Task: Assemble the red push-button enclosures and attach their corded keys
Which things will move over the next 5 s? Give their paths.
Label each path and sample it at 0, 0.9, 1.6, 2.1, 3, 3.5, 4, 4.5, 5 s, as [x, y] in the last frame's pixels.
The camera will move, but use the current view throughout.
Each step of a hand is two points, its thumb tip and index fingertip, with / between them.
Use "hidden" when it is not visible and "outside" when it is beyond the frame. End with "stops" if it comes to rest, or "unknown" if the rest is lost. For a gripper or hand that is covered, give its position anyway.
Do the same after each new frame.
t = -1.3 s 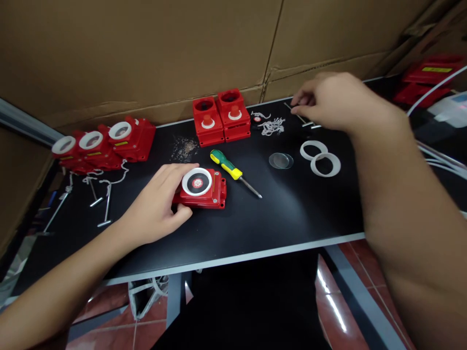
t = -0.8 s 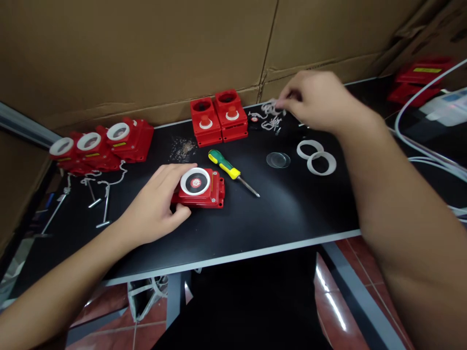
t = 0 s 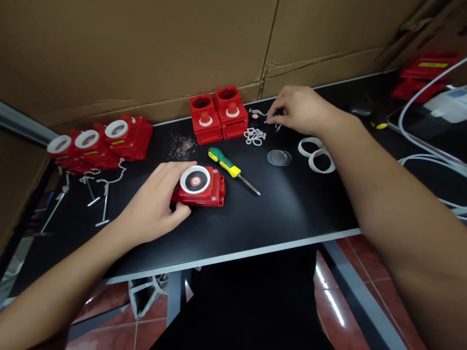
red push-button enclosure with white ring: [199, 187] [200, 188] [200, 186] [189, 177] [183, 177] stops
white cord: hidden [282, 72] [252, 145] [251, 147] [214, 208] [215, 187] [216, 168] [228, 159] [207, 202]
left hand: [183, 200]/[195, 169] [184, 201]/[198, 169] [184, 199]/[197, 168] [175, 188]/[185, 162] [201, 209]/[210, 202] [204, 215]/[211, 210] [178, 200]/[174, 216] [173, 204]/[171, 224] [176, 213]/[178, 219]
right hand: [263, 123]/[265, 125] [282, 46]/[303, 53] [272, 123]/[273, 124] [251, 145]/[250, 145] [208, 199]/[215, 208] [208, 203]/[216, 209] [249, 142]/[252, 153] [276, 121]/[279, 130] [230, 170]/[237, 183]

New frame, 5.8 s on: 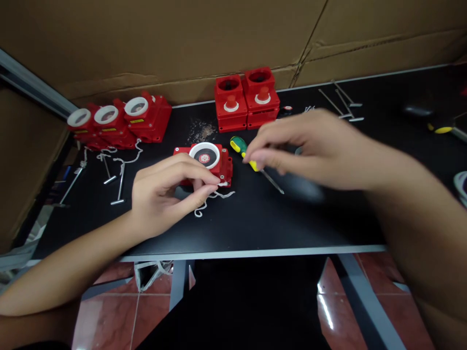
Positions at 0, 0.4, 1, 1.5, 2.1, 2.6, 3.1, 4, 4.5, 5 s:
small silver screw: hidden hidden hidden [285, 111] [239, 177] [235, 176] [223, 180] [227, 177] [228, 183] [223, 187]
left hand: [214, 185]/[216, 188] [209, 181]/[211, 187] [209, 182]/[208, 180] [218, 186]/[202, 170] [221, 179]/[214, 174] [225, 184]/[216, 183] [225, 187]/[215, 184] [231, 187]/[215, 186] [237, 188]/[218, 190] [238, 191]/[220, 189]
right hand: [252, 158]/[253, 169] [314, 103]/[309, 105] [301, 113]/[300, 114] [284, 112]/[288, 112] [223, 198]/[246, 183] [225, 203]/[243, 186] [216, 193]/[230, 195] [218, 196]/[233, 190] [219, 200]/[234, 195] [214, 203]/[230, 195]

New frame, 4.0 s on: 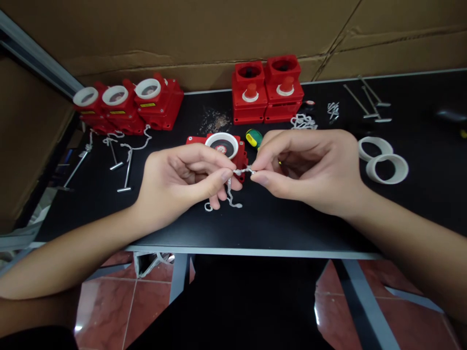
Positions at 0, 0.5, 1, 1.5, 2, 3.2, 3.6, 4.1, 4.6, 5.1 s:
small silver screw: [250, 170] [250, 177] [243, 181] [242, 179] [242, 178] [245, 180] [246, 179] [243, 183] [244, 181] [242, 185]
left hand: [254, 182]/[234, 179] [262, 183]/[236, 184] [261, 187]/[239, 183] [263, 189]/[241, 184] [262, 185]/[240, 182] [266, 192]/[236, 188] [262, 185]/[231, 183] [263, 192]/[238, 186] [262, 196]/[240, 188] [262, 196]/[238, 188]
right hand: [238, 190]/[256, 185] [239, 195]/[256, 190] [232, 198]/[249, 191] [235, 188]/[247, 189] [232, 197]/[249, 189] [231, 197]/[253, 189] [233, 201]/[257, 192] [236, 198]/[251, 193] [234, 195]/[253, 191] [234, 198]/[250, 195]

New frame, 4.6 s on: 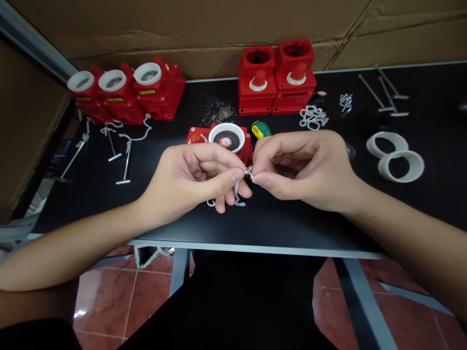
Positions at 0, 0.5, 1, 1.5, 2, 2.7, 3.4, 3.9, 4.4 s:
small silver screw: [251, 176] [248, 180] [249, 180] [248, 175] [248, 178] [248, 183] [245, 194] stops
left hand: [271, 192]/[247, 183] [271, 192]/[245, 183] [280, 201]/[243, 180] [283, 201]/[239, 180] [277, 209]/[242, 181] [263, 201]/[248, 191] [228, 204]/[242, 208] [228, 200]/[234, 197] [239, 200]/[233, 196]
right hand: [240, 190]/[260, 186] [240, 193]/[257, 190] [238, 200]/[257, 187] [238, 202]/[253, 177] [237, 203]/[257, 196] [243, 192]/[252, 200] [242, 199]/[249, 207] [242, 199]/[243, 202] [246, 198]/[246, 206]

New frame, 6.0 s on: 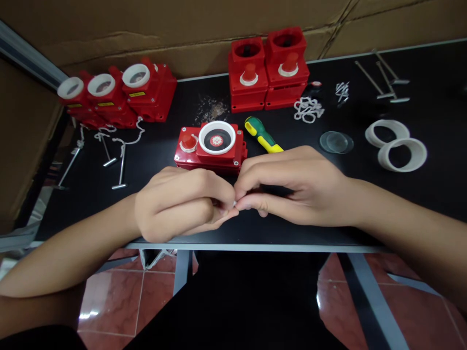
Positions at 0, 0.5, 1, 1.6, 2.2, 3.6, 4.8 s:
white cord: [234, 203] [234, 203] [234, 202] [235, 203] [229, 202] [197, 181] [198, 182]
left hand: [277, 262]/[249, 205] [235, 210]/[207, 223] [235, 212]/[201, 227] [235, 211]/[198, 230] [229, 224]/[195, 235] [214, 147]/[200, 142] [228, 152]/[203, 147]
right hand: [235, 204]/[240, 212] [235, 204]/[240, 211] [234, 202]/[240, 211] [235, 202]/[239, 210] [235, 201]/[237, 212] [230, 191]/[225, 187] [245, 190]/[238, 198]

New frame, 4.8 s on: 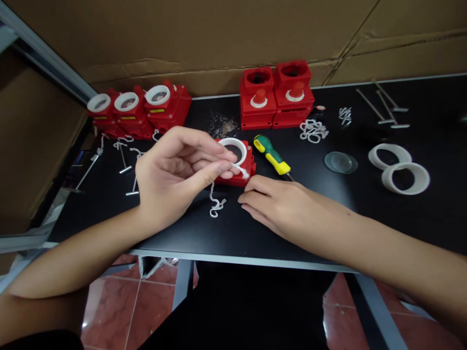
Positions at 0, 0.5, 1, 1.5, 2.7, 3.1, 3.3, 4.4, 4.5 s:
white cord: [214, 194] [213, 196] [215, 197] [221, 204] [220, 206] stops
small silver screw: hidden hidden [261, 208] [262, 187] [250, 191] stops
left hand: [244, 169]/[220, 163] [239, 167]/[223, 162] [240, 174]/[227, 164] [249, 189]/[234, 175] [262, 195]/[235, 180] [266, 196]/[234, 179] [264, 195]/[235, 180] [262, 197]/[233, 178] [260, 198]/[234, 180]
right hand: [252, 203]/[245, 210] [262, 209]/[263, 216] [268, 211]/[262, 217] [248, 213]/[268, 195] [239, 214]/[254, 197] [240, 211]/[252, 195] [239, 209]/[253, 193] [238, 208]/[257, 200] [237, 212]/[256, 201]

